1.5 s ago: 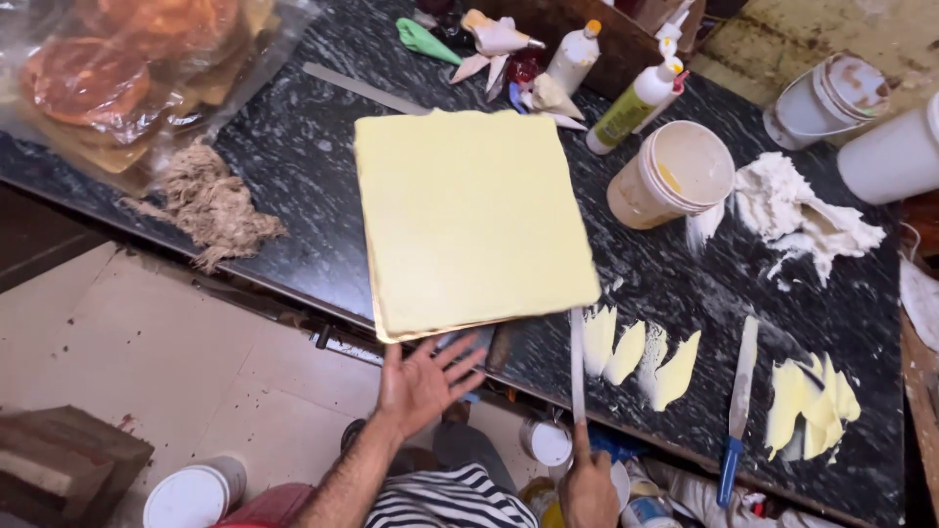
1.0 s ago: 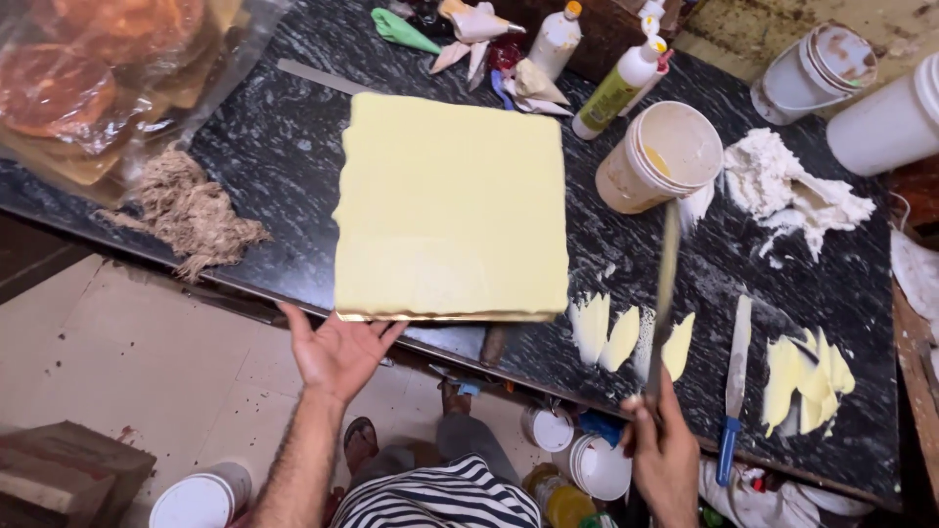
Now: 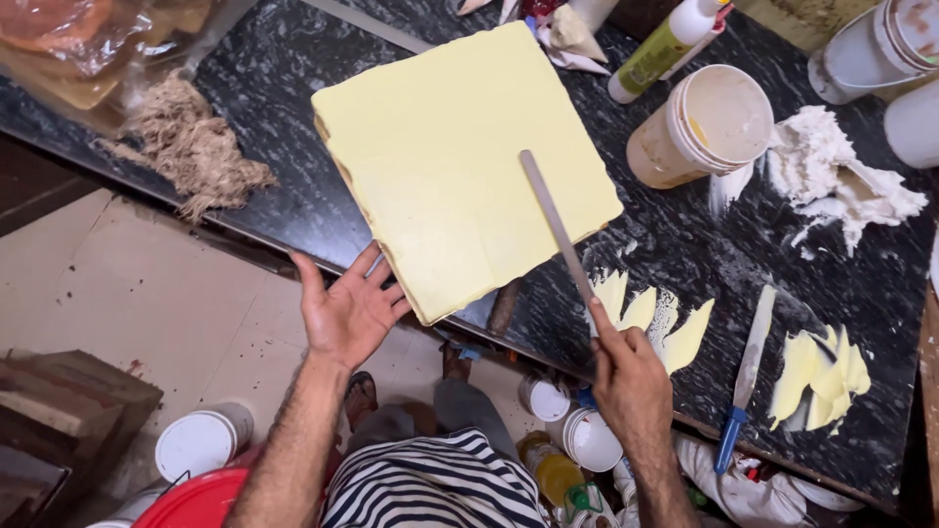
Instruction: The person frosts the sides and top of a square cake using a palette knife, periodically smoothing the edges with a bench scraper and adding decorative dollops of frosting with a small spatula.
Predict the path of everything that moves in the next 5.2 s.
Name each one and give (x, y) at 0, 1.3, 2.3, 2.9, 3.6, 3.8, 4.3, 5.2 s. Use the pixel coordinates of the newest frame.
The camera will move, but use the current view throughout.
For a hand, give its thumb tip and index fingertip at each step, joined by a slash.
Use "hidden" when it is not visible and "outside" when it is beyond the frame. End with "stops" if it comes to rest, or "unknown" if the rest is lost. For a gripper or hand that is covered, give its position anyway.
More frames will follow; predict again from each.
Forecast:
square yellow frosted cake on board: (467, 169) (474, 167) (492, 208) (442, 213) (455, 202) (467, 187) (475, 176) (456, 216)
long black-handled palette knife: (560, 239) (708, 364) (664, 346) (435, 243) (474, 368) (691, 304) (629, 346) (476, 274)
left hand: (287, 255)/(394, 235) (332, 296)/(392, 292) (303, 270)/(376, 231) (243, 233)/(322, 185) (231, 198)/(318, 167) (228, 195)/(302, 169) (314, 270)/(386, 239) (256, 239)/(338, 197)
right hand: (595, 347)/(594, 308) (684, 418)/(701, 402) (658, 411)/(670, 377) (547, 343)/(508, 302) (581, 449)/(544, 411) (661, 429)/(665, 387) (634, 396)/(636, 372) (589, 343)/(551, 316)

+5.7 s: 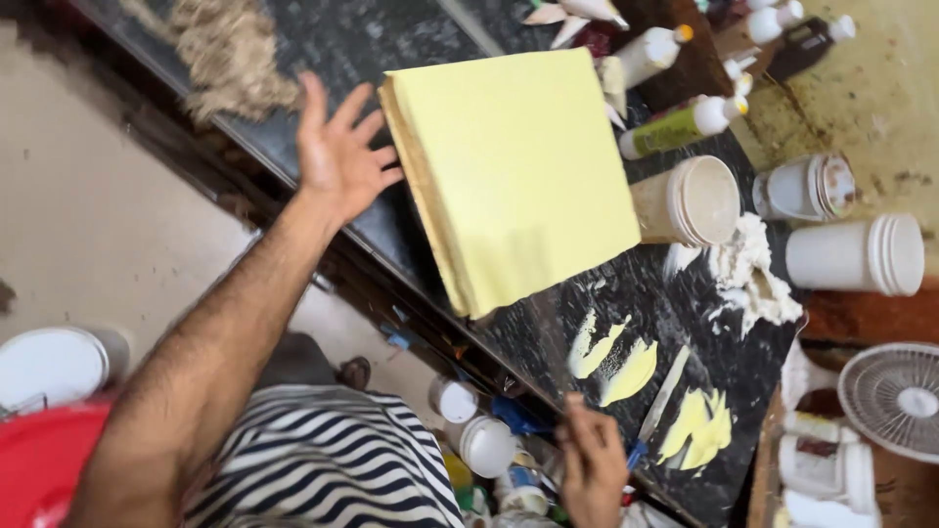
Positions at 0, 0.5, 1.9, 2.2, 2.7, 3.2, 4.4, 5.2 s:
square yellow frosted cake on board: (514, 176) (522, 157) (506, 185) (503, 162) (507, 175) (513, 190) (488, 164) (467, 148)
long black-handled palette knife: (555, 359) (544, 389) (569, 358) (556, 349) (607, 276) (474, 218) (530, 336) (534, 343)
left hand: (301, 86)/(368, 90) (360, 164)/(413, 168) (315, 93)/(375, 108) (348, 129)/(399, 136) (311, 154)/(383, 145) (296, 149)/(377, 134) (397, 159)/(414, 174) (368, 177)/(387, 179)
right hand: (570, 429)/(576, 392) (536, 412)/(549, 386) (566, 422)/(571, 385) (535, 407)/(551, 381) (603, 388)/(623, 349) (566, 326)/(542, 288) (501, 401)/(522, 372) (514, 413)/(535, 389)

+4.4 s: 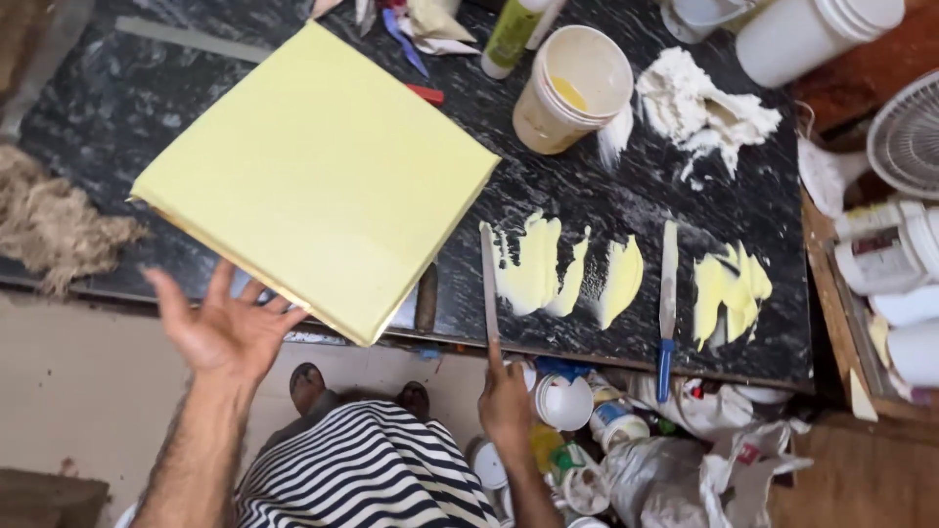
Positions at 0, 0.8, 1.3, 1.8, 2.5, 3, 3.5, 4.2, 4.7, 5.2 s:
square yellow frosted cake on board: (315, 183) (287, 182) stops
long black-handled palette knife: (490, 301) (495, 308) (478, 308) (470, 285) (453, 298) (451, 278) (531, 325) (458, 350) (354, 283) (358, 282)
blue-handled palette knife: (668, 308) (668, 308) (668, 308) (668, 308) (694, 307) (535, 333) (678, 369) (641, 335) (732, 361) (550, 324)
left hand: (146, 273)/(240, 247) (157, 297)/(220, 268) (366, 366)/(376, 356) (462, 423)/(463, 422) (435, 430)/(439, 440) (431, 402)/(443, 421) (498, 390)/(500, 417) (409, 427)/(417, 448) (335, 383)/(347, 404) (347, 385)/(361, 405)
right hand: (497, 377)/(501, 338) (515, 380)/(523, 347) (492, 388)/(506, 351) (619, 353)/(632, 340) (674, 348)/(687, 335) (538, 376)/(536, 350) (650, 412)/(664, 378) (639, 390)/(641, 367) (725, 398)/(709, 400) (568, 376)/(567, 356)

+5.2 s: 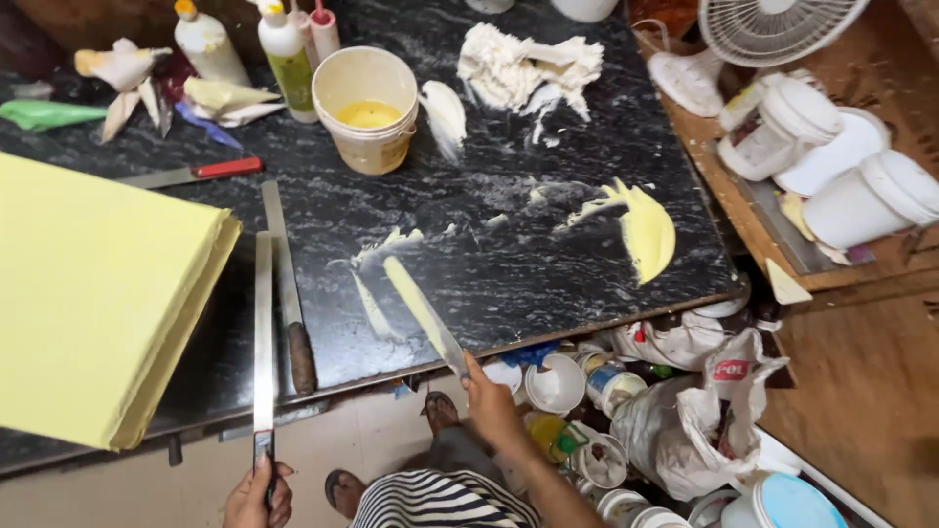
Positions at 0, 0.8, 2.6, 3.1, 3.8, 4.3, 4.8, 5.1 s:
square yellow frosted cake on board: (91, 293) (91, 293) (91, 293) (91, 293) outside outside (0, 182) outside
long black-handled palette knife: (264, 352) (264, 349) (790, 205) (762, 206) hidden hidden hidden hidden
blue-handled palette knife: (437, 331) (414, 362) (508, 247) stops
white triangular icing scraper: (785, 286) (785, 286) (785, 286) (752, 270) (364, 260) (207, 124) (174, 130) (168, 176)
right hand: (479, 376)/(477, 355) (492, 388)/(477, 364) (847, 244)/(845, 226) (752, 280)/(723, 288) (403, 279)/(396, 276) (243, 159)/(240, 148) (195, 161)/(191, 139) (203, 218)/(197, 193)

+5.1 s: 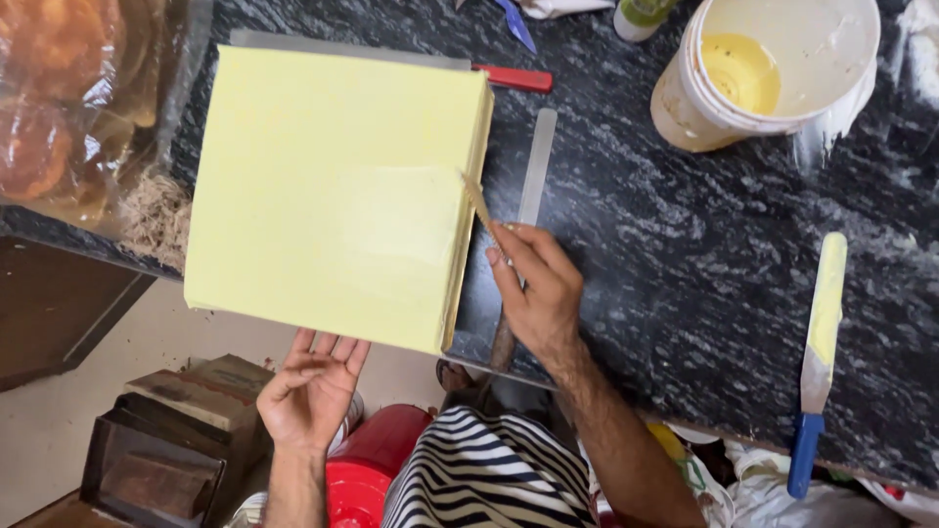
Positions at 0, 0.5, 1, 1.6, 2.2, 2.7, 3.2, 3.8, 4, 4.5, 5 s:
square yellow frosted cake on board: (340, 197) (327, 195) (343, 200) (348, 195) (349, 191) (331, 180) (333, 201) (332, 181) (328, 176) (330, 191) (337, 196)
white triangular icing scraper: (480, 208) (455, 403) (626, 304) (517, 125) (453, 299) (486, 310) (502, 167) (447, 253) (434, 348) (620, 310) (510, 166)
left hand: (312, 369)/(325, 308) (314, 392)/(324, 329) (350, 364)/(372, 322) (291, 352)/(313, 305) (328, 367)/(336, 300) (380, 378)/(371, 308) (295, 374)/(304, 319) (328, 365)/(333, 302) (335, 367)/(335, 304) (382, 374)/(390, 325) (279, 345)/(290, 290)
right hand: (494, 254)/(498, 224) (491, 430)/(489, 404) (634, 320)/(638, 318) (531, 175)/(537, 150) (477, 343)/(479, 315) (513, 346)/(513, 322) (524, 217)/(526, 194) (477, 302)/(477, 274) (469, 387)/(468, 357) (633, 327)/(637, 327) (535, 212)/(541, 190)

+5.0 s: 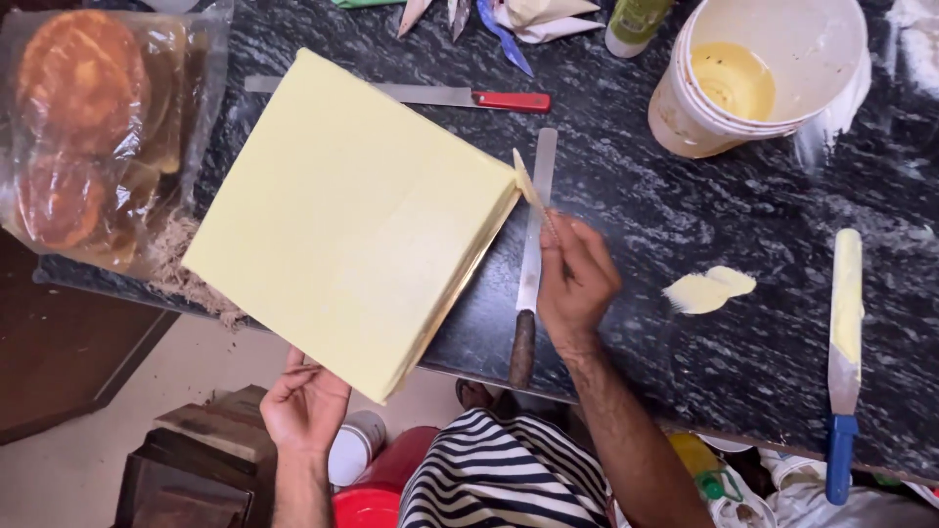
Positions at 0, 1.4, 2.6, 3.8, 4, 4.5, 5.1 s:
square yellow frosted cake on board: (352, 223) (345, 208) (351, 222) (370, 232) (374, 225) (365, 232) (356, 219)
white triangular icing scraper: (530, 191) (528, 285) (537, 360) (555, 136) (547, 129) stops
left hand: (305, 371)/(312, 317) (412, 389)/(409, 332) (364, 383)/(356, 325) (376, 389)/(367, 324) (371, 385)/(367, 321) (352, 402)/(348, 329) (228, 368)/(296, 308)
right hand: (554, 232)/(559, 211) (547, 325)/(550, 304) (596, 379)/(590, 363) (572, 161)/(565, 156) (545, 163)/(538, 180) (479, 361)/(471, 375) (582, 365)/(586, 343)

